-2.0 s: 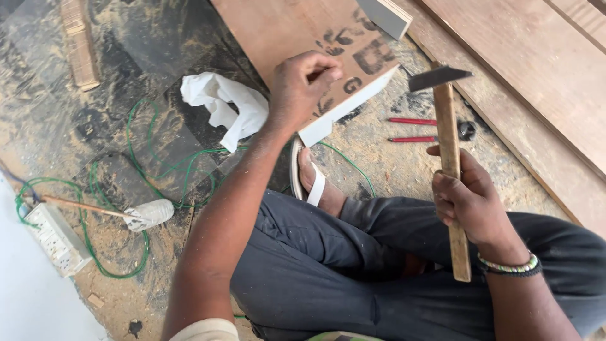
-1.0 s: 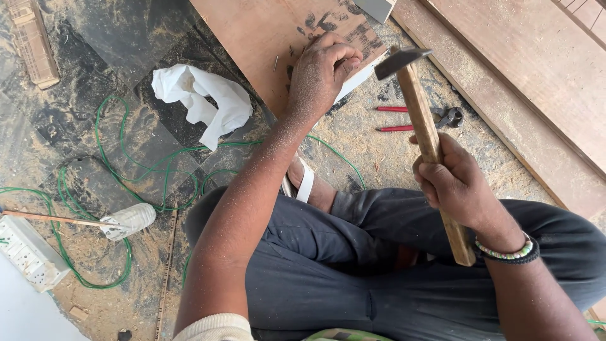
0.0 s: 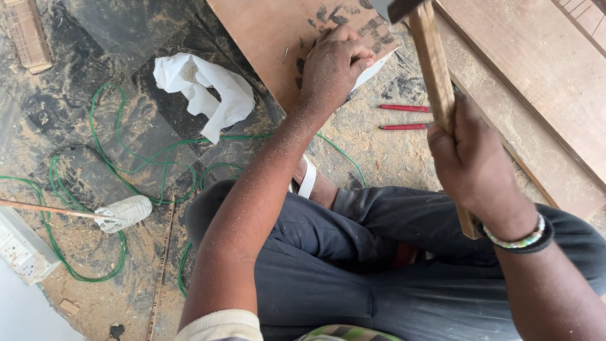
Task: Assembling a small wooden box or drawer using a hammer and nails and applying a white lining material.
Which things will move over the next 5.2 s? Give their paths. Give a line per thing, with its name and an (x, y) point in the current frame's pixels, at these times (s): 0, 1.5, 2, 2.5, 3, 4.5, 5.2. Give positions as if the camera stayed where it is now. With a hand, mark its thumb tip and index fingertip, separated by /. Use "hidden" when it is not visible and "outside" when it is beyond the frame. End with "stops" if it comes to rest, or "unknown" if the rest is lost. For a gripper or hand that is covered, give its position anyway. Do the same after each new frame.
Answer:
wooden-handled hammer: (440, 95) (444, 92) (430, 112) (457, 100) (438, 110) (429, 145) (452, 132)
left hand: (371, 59)/(366, 57) (374, 59)/(366, 59) (371, 63)/(363, 62) (397, 101)/(376, 88) (371, 80)/(355, 72) (362, 82)/(340, 84) (371, 81)/(341, 82)
right hand: (435, 125)/(443, 124) (438, 123)/(441, 129) (431, 136)/(438, 147) (447, 128)/(438, 115) (439, 141)/(429, 130) (423, 164)/(411, 159) (449, 158)/(435, 156)

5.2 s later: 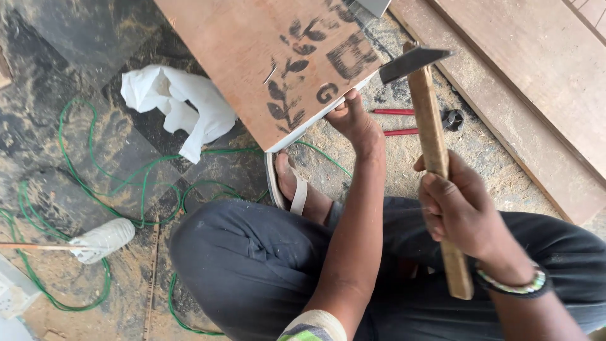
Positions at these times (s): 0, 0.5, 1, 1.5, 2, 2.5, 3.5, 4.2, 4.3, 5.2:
wooden-handled hammer: (433, 147) (419, 134) (454, 111) (498, 95) (459, 93) (420, 129) (473, 97) (432, 111) (464, 97) (416, 134)
left hand: (350, 91)/(322, 90) (359, 93)/(322, 86) (361, 88)/(328, 83) (360, 90)/(328, 84) (360, 90)/(324, 89) (357, 94)/(333, 83) (357, 91)/(333, 82) (354, 94)/(334, 86) (355, 95)/(335, 87) (357, 93)/(333, 82)
right hand: (430, 175)/(416, 172) (418, 160)/(424, 174) (455, 172)/(462, 176) (483, 141)/(467, 124) (445, 162)/(452, 148) (432, 167)/(433, 164) (469, 157)/(478, 141) (435, 169)/(448, 169) (440, 157)/(447, 136) (418, 162)/(427, 155)

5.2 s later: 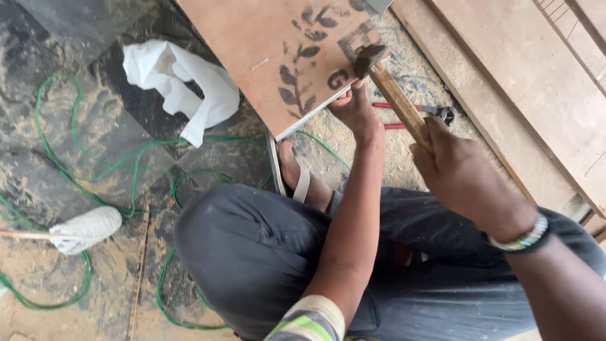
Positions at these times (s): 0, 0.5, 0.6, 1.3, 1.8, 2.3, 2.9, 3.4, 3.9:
wooden-handled hammer: (414, 121) (437, 92) (456, 100) (441, 102) (442, 105) (426, 100) (416, 100) (405, 107) (409, 109)
left hand: (355, 81)/(325, 70) (352, 80)/(324, 72) (352, 79)/(328, 70) (354, 79)/(333, 69) (352, 89)/(334, 85) (420, 118)/(419, 122) (188, 91)/(190, 86) (201, 85)/(200, 79) (194, 87)/(191, 88)
right hand: (416, 149)/(423, 142) (433, 136)/(440, 120) (440, 139)/(457, 120) (436, 139)/(448, 141) (432, 121)/(435, 126) (424, 117)/(424, 109) (419, 118)/(419, 106) (407, 127)/(414, 116) (411, 129)/(415, 117)

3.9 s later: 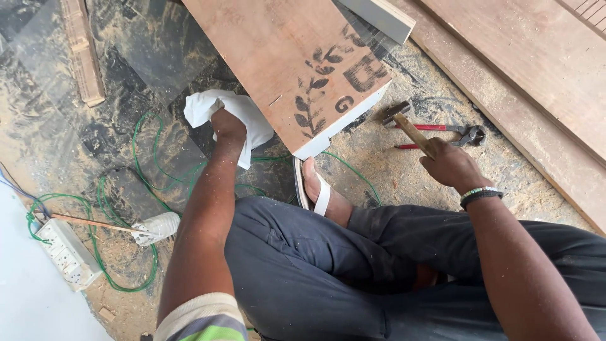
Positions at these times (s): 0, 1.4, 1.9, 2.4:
wooden-handled hammer: (419, 140) (438, 124) (396, 150) (382, 144)
left hand: (235, 120)/(233, 121) (327, 108)/(328, 106) (326, 104)/(325, 102) (327, 103)/(326, 103)
right hand: (420, 160)/(427, 148) (443, 149)/(430, 133) (411, 184)/(405, 185) (391, 185)/(387, 170)

